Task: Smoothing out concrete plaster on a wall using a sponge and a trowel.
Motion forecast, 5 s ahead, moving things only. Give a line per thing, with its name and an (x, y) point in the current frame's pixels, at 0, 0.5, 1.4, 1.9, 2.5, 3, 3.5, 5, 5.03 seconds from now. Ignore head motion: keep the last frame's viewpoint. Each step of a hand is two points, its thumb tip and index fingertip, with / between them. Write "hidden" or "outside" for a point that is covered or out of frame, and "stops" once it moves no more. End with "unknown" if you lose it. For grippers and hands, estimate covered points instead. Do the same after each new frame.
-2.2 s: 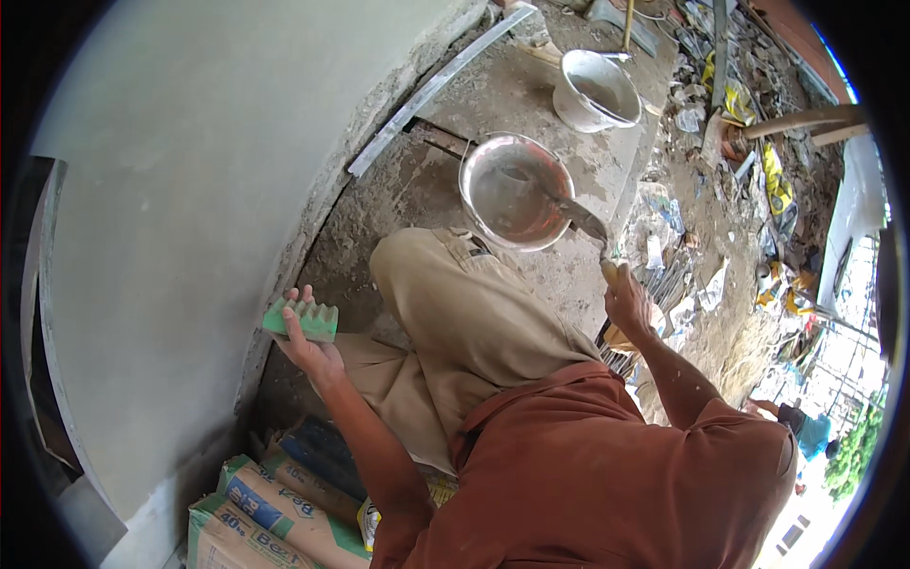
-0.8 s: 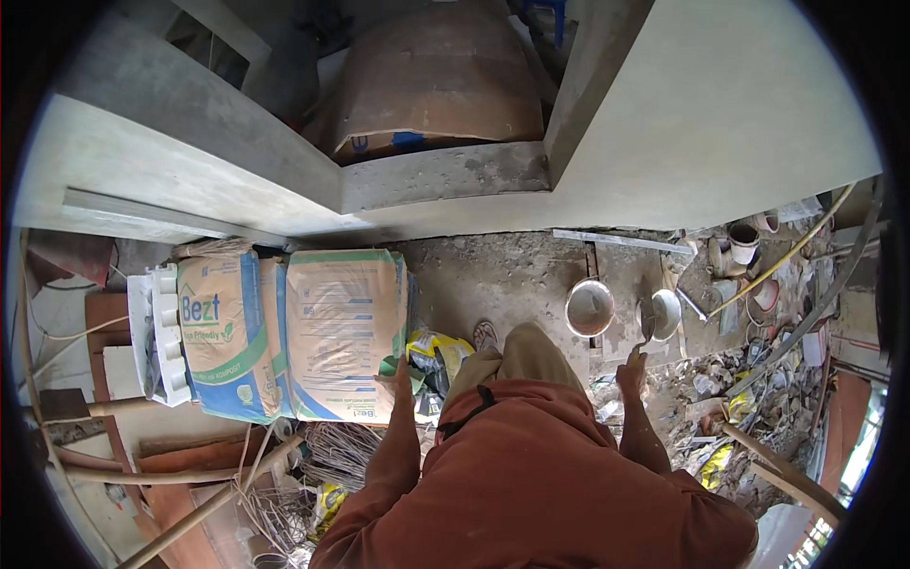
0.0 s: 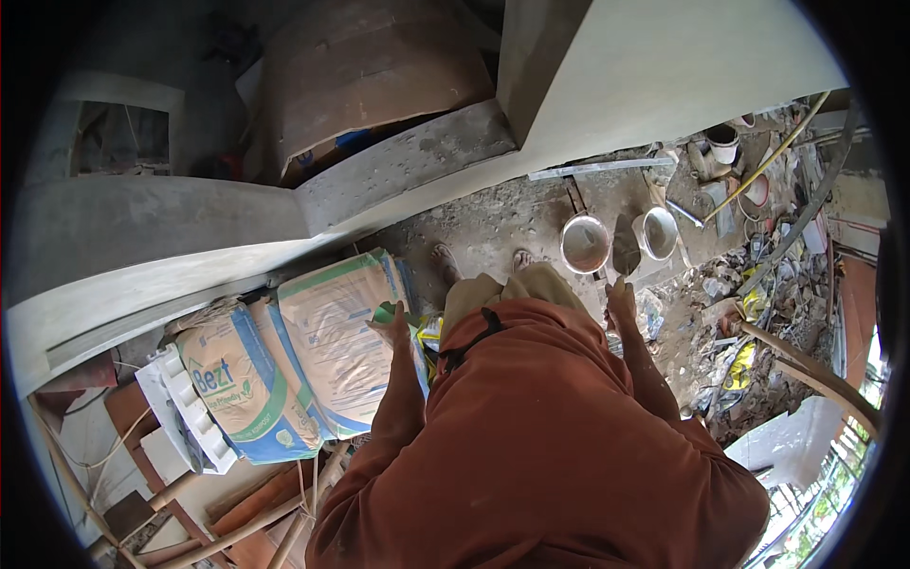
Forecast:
metal trowel with wooden handle: (626, 263) (560, 249) (478, 234) (342, 267) (328, 267) (341, 268) (372, 257) (417, 221) (413, 222)
green sponge: (384, 314) (384, 284) (416, 290) (386, 360) (381, 368) (379, 367) stops
left hand: (400, 297)/(368, 315) (402, 281)/(367, 275) (430, 299)/(390, 269) (403, 356)/(365, 343) (394, 361)/(359, 352) (390, 356)/(359, 353) stops
right hand: (606, 282)/(616, 285) (558, 273)/(563, 274) (502, 255)/(504, 262) (354, 286)/(362, 294) (337, 286)/(342, 296) (350, 290)/(357, 293) (376, 281)/(382, 280) (424, 242)/(429, 247) (421, 247)/(427, 251)

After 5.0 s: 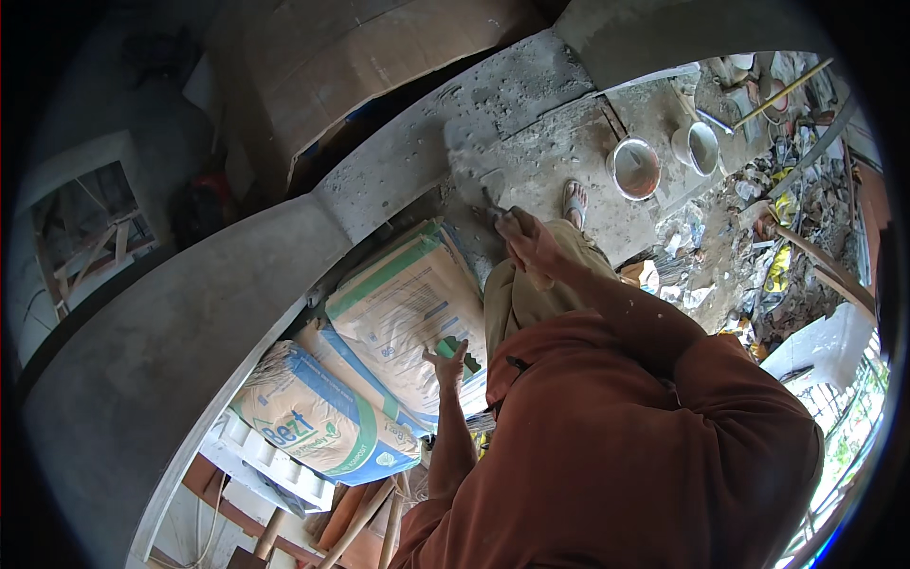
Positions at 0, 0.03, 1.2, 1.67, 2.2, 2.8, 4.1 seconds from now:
metal trowel with wooden handle: (483, 193) (479, 197) (526, 147) (526, 146) (541, 154) (558, 135) (579, 128)
green sponge: (455, 351) (454, 351) (425, 321) (415, 317) (411, 317) (412, 315) (414, 310)
left hand: (466, 339)/(427, 343) (467, 339)/(426, 342) (445, 309)/(394, 310) (435, 303)/(385, 306) (431, 301)/(385, 309) (432, 300)/(387, 305) (435, 295)/(388, 300)
right hand: (503, 220)/(505, 221) (501, 227)/(503, 227) (537, 177)/(539, 187) (540, 177)/(539, 182) (554, 176)/(555, 184) (572, 161)/(569, 169) (593, 154)/(589, 161)

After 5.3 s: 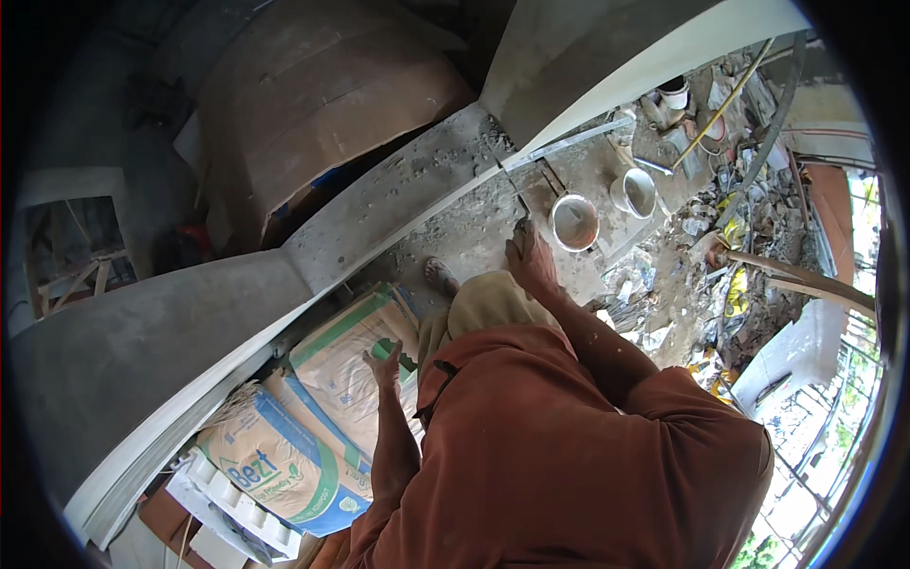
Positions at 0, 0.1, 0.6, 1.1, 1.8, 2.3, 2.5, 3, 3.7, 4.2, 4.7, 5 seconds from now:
metal trowel with wooden handle: (523, 213) (546, 202) (528, 178) (510, 181) (549, 183) (545, 176) (538, 176) (532, 156) (508, 140) (497, 163) (481, 175) (481, 158)
right hand: (507, 242)/(513, 230) (528, 232)/(542, 214) (519, 217)/(533, 199) (508, 220)/(521, 201) (543, 223)/(555, 204) (545, 217)/(556, 197) (535, 218)/(546, 198) (519, 197)/(531, 182) (497, 177)/(505, 163) (494, 205)/(502, 190) (481, 218)/(487, 201) (479, 200)/(484, 183)

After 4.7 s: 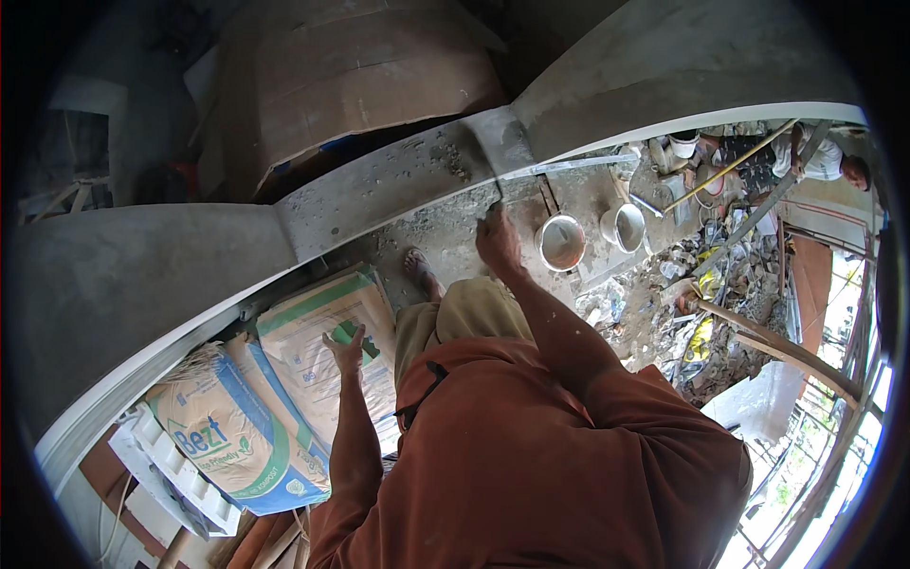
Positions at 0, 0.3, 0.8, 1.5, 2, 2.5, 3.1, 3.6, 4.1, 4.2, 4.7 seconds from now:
metal trowel with wooden handle: (493, 176) (498, 159) (429, 207) (452, 203) (444, 205) (533, 157) (526, 146) (535, 167) (450, 194) (492, 176) (524, 177)
green sponge: (348, 336) (352, 336) (355, 340) (349, 334) (354, 336) (347, 328) (346, 333) (346, 328) (334, 307) (331, 306) (325, 306)
left hand: (363, 323)/(325, 329) (364, 323)/(325, 330) (367, 327)/(327, 333) (362, 320)/(320, 324) (368, 323)/(326, 325) (364, 316)/(320, 314) (364, 321)/(320, 321) (364, 316)/(322, 315) (352, 296)/(309, 290) (351, 295)/(308, 289) (345, 298)/(304, 291)
right hand: (483, 218)/(493, 204) (486, 200)/(495, 185) (451, 244)/(450, 223) (457, 240)/(463, 224) (451, 244)/(456, 227) (519, 187)/(531, 178) (512, 171)/(524, 163) (519, 203)/(530, 194) (451, 233)/(458, 217) (471, 209)/(483, 198) (503, 213)/(515, 205)

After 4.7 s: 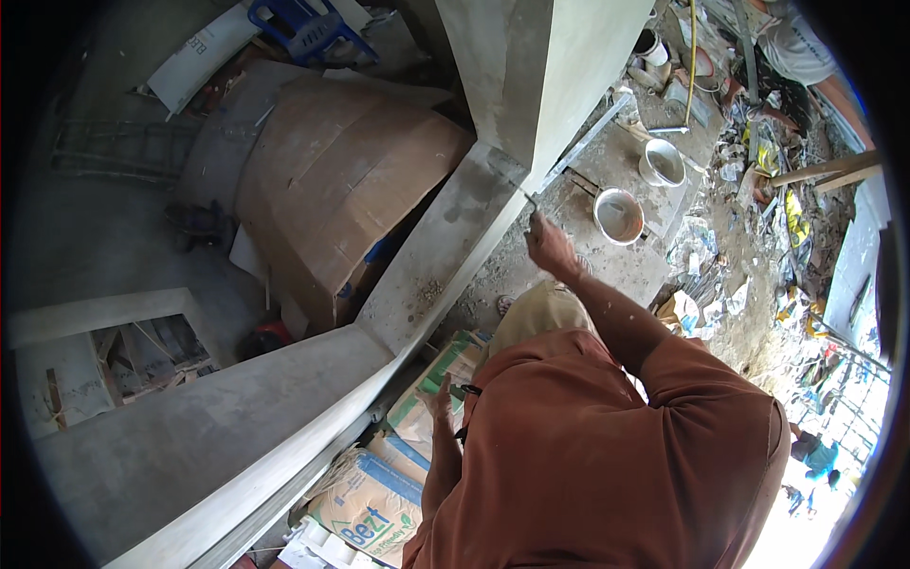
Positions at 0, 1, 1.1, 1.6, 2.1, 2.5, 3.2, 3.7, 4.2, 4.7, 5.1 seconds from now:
metal trowel with wooden handle: (522, 192) (519, 194) (502, 218) (532, 234) (688, 245) (695, 286) (703, 357) (671, 401) (655, 377) (678, 361) (672, 360)
green sponge: (438, 387) (444, 378) (447, 376) (457, 345) (529, 247) (612, 238) hidden hidden hidden hidden hidden
left hand: (450, 372)/(416, 383) (459, 362)/(421, 374) (465, 360)/(427, 370) (474, 323)/(436, 320) (542, 225)/(511, 221) (596, 206)/(595, 214) (576, 256)/(568, 266) (603, 264)/(586, 260) (622, 216)/(612, 212) (743, 188)/(740, 179) (733, 343)/(733, 346)
right hand: (526, 232)/(531, 219) (526, 232)/(530, 222) (519, 252)/(521, 240) (570, 271)/(570, 256) (681, 275)/(683, 275) (678, 302)/(680, 305) (692, 372)/(686, 374) (668, 394)/(659, 395) (655, 372)/(647, 369) (685, 361)/(679, 359) (675, 348)/(668, 346)

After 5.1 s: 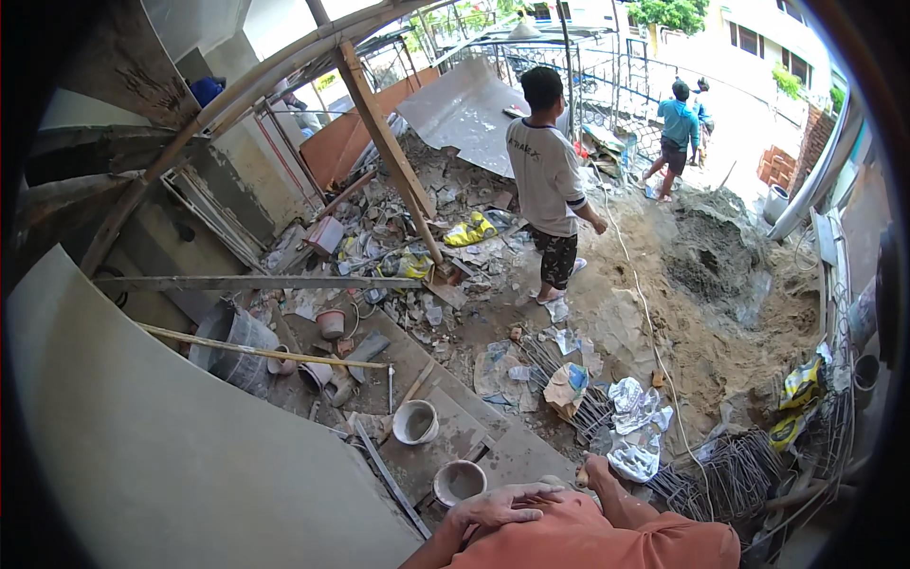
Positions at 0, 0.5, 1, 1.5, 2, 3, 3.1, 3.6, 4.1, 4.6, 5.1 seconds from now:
metal trowel with wooden handle: (597, 450) (599, 439) (603, 460) (614, 460) (624, 474) hidden hidden (615, 458) (631, 473) (624, 475) (650, 495)
left hand: (539, 504)/(553, 480) (562, 526)/(575, 522) (448, 387)/(430, 352) (288, 190)/(277, 158) (266, 181)/(255, 145) outside/(807, 519) (645, 566)/(776, 543) (321, 185)/(299, 182) (266, 173)/(242, 161) (430, 387)/(421, 365) (478, 543)/(474, 536)
right hand: (585, 448)/(583, 455) (586, 442)/(586, 446) (591, 462)/(590, 465) (602, 461)/(606, 464) (609, 474)/(610, 480) (601, 463)/(604, 469) (605, 463)/(611, 467) (604, 465)/(606, 471) (615, 477)/(618, 480) (608, 483)/(613, 486) (641, 500)/(638, 505)

